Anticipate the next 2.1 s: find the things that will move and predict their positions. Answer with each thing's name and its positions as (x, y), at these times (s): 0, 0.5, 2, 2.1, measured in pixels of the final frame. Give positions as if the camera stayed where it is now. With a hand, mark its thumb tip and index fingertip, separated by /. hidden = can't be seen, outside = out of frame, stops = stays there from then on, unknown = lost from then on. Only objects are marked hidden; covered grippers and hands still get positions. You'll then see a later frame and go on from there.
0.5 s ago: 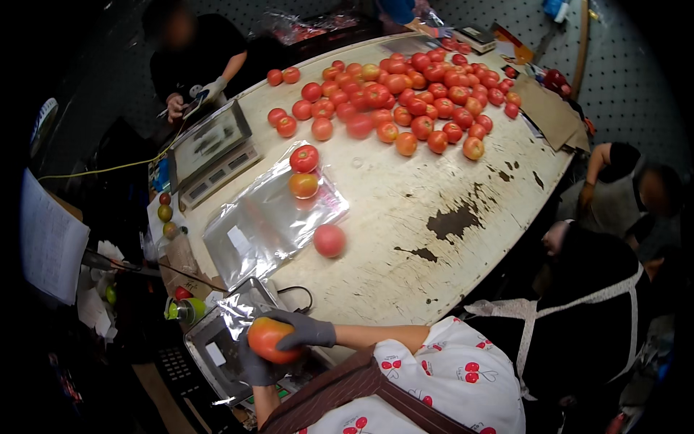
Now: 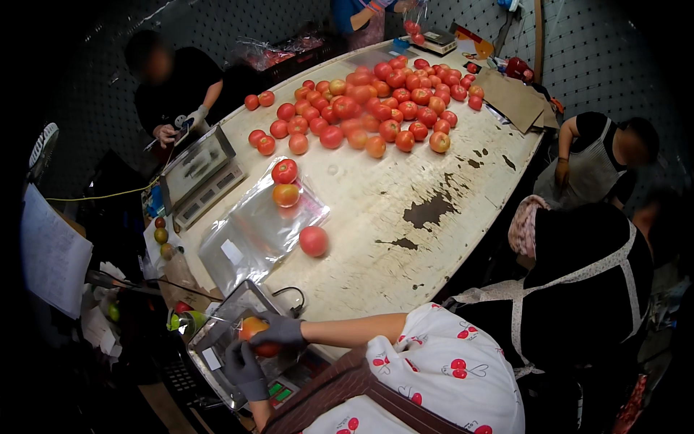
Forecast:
large orange-red tomato: (259, 335) (332, 201) stops
small red-orange tomato: (375, 146) (375, 146) (359, 283) (355, 296)
right hand: (252, 342)/(252, 319) (321, 210)/(343, 191) (361, 297)/(371, 273) (359, 311)/(366, 284)

